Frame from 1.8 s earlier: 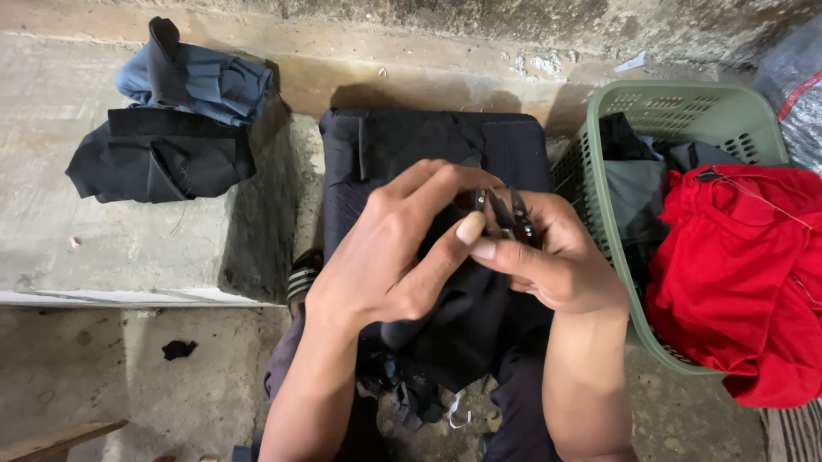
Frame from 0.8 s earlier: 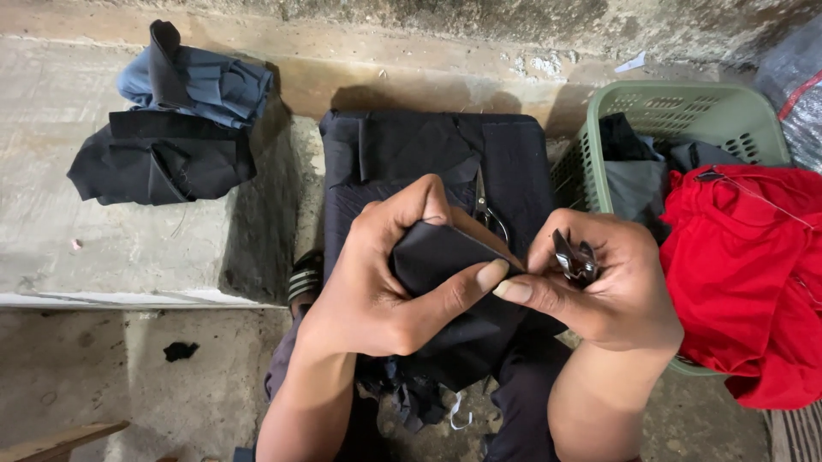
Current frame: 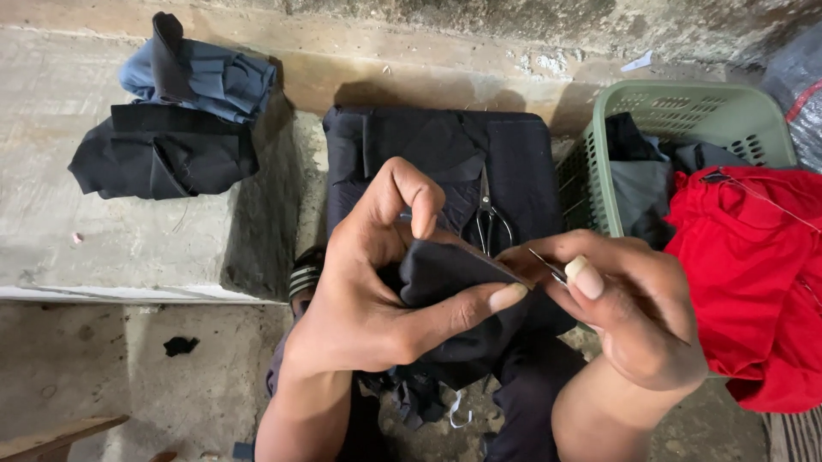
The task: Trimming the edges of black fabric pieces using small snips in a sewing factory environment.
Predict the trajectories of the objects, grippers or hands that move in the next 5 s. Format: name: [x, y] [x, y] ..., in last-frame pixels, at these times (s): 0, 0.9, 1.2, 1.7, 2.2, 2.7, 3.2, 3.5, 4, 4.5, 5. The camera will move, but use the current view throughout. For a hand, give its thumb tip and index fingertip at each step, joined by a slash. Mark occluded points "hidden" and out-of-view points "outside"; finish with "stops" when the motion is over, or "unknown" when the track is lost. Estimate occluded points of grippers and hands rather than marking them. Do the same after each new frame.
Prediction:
small black thread snips: [555, 271] [540, 297] [541, 301] [541, 305] [538, 305] [538, 303] [540, 296] hidden hidden hidden hidden
left hand: [503, 284]/[421, 251] [511, 300]/[464, 220] [513, 304]/[466, 221] [513, 305]/[465, 207] [512, 302]/[457, 204] [514, 302]/[458, 205] [517, 302]/[466, 203] [519, 301]/[476, 199] stops
right hand: [576, 274]/[521, 253] [561, 302]/[521, 266] [561, 304]/[523, 270] [564, 307]/[536, 270] [562, 307]/[534, 268] [559, 304]/[530, 277] [561, 298]/[569, 338] [557, 298]/[557, 332] [553, 294]/[546, 323] [550, 291]/[587, 340] [552, 290]/[523, 294]

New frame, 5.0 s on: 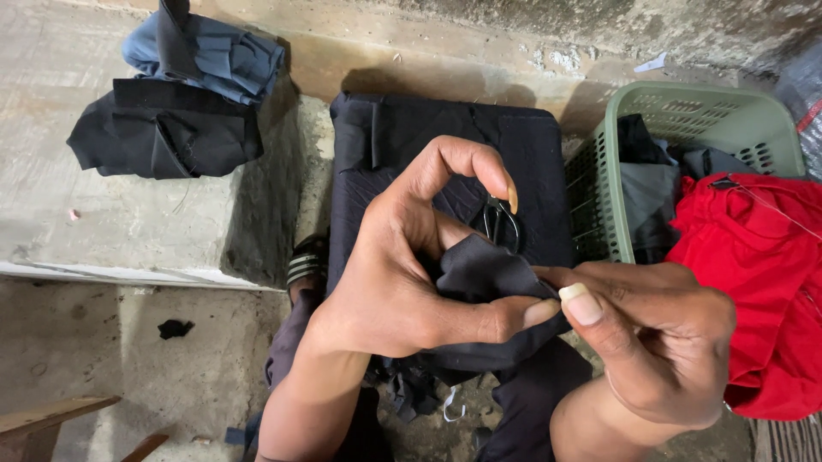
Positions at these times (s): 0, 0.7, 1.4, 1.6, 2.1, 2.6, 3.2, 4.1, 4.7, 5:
black fabric piece: [488, 282] [491, 277] [505, 319] [509, 329] [492, 285] stops
small black thread snips: hidden hidden [643, 291] [646, 301] [575, 304] [565, 298] [561, 294] hidden hidden hidden
left hand: [549, 309]/[506, 201] [546, 297]/[509, 203] [542, 273]/[496, 197] [543, 281]/[497, 198] [546, 304]/[510, 208] [539, 288]/[508, 208] [539, 290]/[504, 209] [538, 294]/[508, 215] [537, 294]/[506, 212] [543, 300]/[520, 234]
right hand: [579, 296]/[544, 298] [572, 281]/[610, 343] [564, 294]/[575, 274] [568, 306]/[582, 278] [596, 297]/[543, 255] [583, 295]/[568, 327] [582, 295]/[538, 260] [580, 296]/[537, 280] [582, 293]/[543, 256] [576, 296]/[543, 262]

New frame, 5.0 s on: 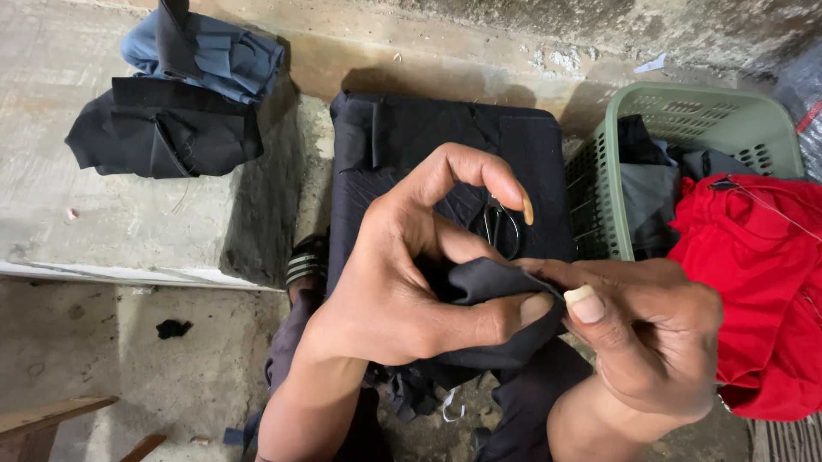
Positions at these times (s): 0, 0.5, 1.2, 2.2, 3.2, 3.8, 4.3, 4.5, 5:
black fabric piece: [493, 285] [494, 283] [494, 283] [510, 317] [515, 319] [520, 335] [513, 349] stops
small black thread snips: hidden hidden hidden [660, 292] [675, 299] [623, 292] [554, 309] [551, 312] [546, 312]
left hand: [546, 300]/[523, 234] [549, 299]/[524, 208] [549, 300]/[526, 206] [522, 277]/[491, 197] [514, 279]/[526, 222] [531, 304]/[526, 212] [531, 313]/[530, 203] [535, 316]/[530, 192] [531, 315]/[533, 196]
right hand: [577, 296]/[544, 263] [576, 296]/[535, 257] [576, 297]/[545, 269] [590, 287]/[595, 294] [601, 295]/[610, 296] [624, 315]/[569, 276] [576, 309]/[539, 297] [571, 309]/[540, 297] [561, 305]/[538, 308]

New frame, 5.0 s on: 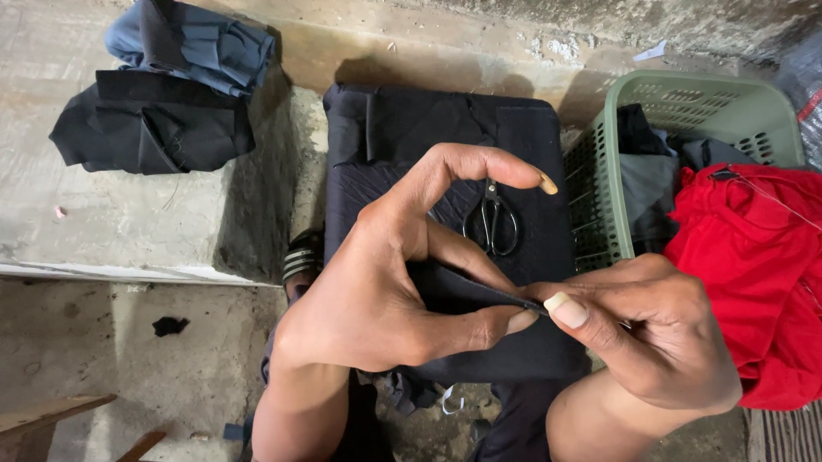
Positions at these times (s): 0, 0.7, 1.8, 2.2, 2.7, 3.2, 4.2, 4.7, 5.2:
black fabric piece: [507, 350] [506, 349] [506, 349] [506, 348] [505, 351] [506, 350] [500, 342] [519, 303] [519, 293]
small black thread snips: [542, 311] hidden hidden hidden hidden hidden [593, 306] [691, 283] [697, 278]
left hand: [525, 317]/[526, 194] [521, 313]/[524, 189] [520, 312]/[522, 186] [519, 312]/[520, 187] [522, 313]/[526, 187] [522, 313]/[524, 190] [530, 307]/[518, 180] [496, 259]/[476, 231] [525, 220]/[519, 239]
right hand: [557, 304]/[534, 306] [554, 301]/[538, 312] [552, 305]/[530, 305] [550, 301]/[531, 302] [549, 304]/[530, 311] [548, 302]/[530, 304] [545, 339]/[536, 301] [623, 281]/[634, 273] [636, 275]/[640, 254]

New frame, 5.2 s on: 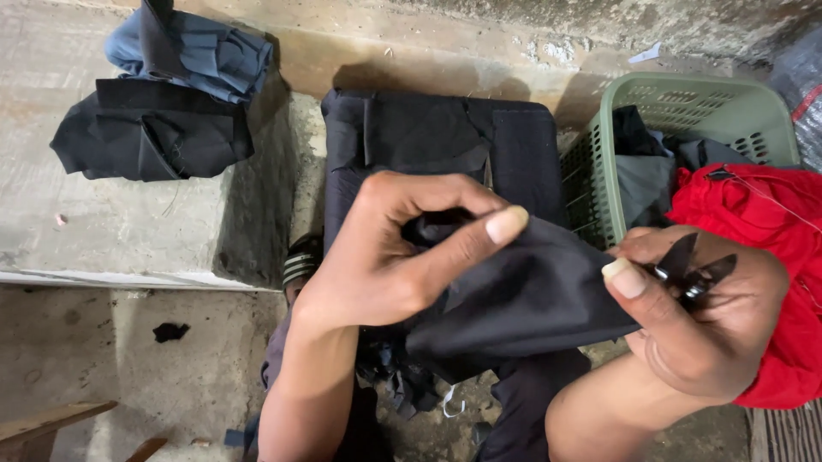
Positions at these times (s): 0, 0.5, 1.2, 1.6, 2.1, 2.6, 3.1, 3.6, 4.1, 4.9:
black fabric piece: [514, 293] [518, 291] [515, 303] [493, 280] [480, 276] [473, 271] stops
small black thread snips: [687, 276] [685, 281] [673, 288] [623, 303] [579, 290] [568, 277] hidden hidden hidden hidden
left hand: [516, 221]/[512, 239] [519, 208]/[504, 167] [540, 239]/[451, 253] [552, 283]/[428, 251] [537, 275]/[418, 243] [531, 263]/[414, 238] [535, 266]/[413, 240] [536, 267]/[415, 241] [537, 266]/[418, 240] [534, 265]/[422, 236]
right hand: [628, 273]/[632, 253] [620, 273]/[630, 251] [604, 274]/[614, 264] [678, 292]/[559, 259] [601, 290]/[549, 257] [592, 279]/[620, 334] [588, 280]/[616, 337] [589, 280]/[619, 337] [587, 278]/[617, 335] [583, 274]/[583, 319]

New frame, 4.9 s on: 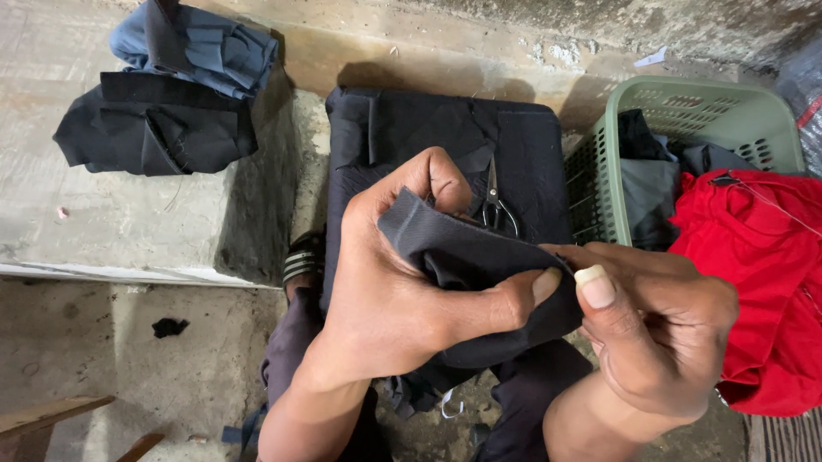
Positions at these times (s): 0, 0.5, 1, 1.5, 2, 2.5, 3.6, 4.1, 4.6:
black fabric piece: [485, 272] [489, 275] [490, 275] [479, 262] [490, 269] [506, 262] [516, 236] [509, 250] [515, 263]
small black thread snips: hidden hidden hidden [606, 288] [659, 259] [673, 259] [688, 267] [662, 301] [626, 318]
left hand: [545, 271]/[433, 240] [553, 276]/[433, 243] [548, 276]/[435, 244] [545, 259]/[432, 231] [469, 179]/[449, 142] [457, 167]/[471, 139] [567, 245]/[529, 158] [574, 271]/[514, 156] [572, 300]/[535, 173]
right hand: [592, 281]/[590, 325] [590, 278]/[610, 335] [591, 274]/[620, 336] [554, 301]/[556, 274] [598, 250]/[595, 263] [607, 238]/[604, 248] [620, 248]/[615, 262] [598, 279]/[593, 291] [660, 352]/[561, 297]

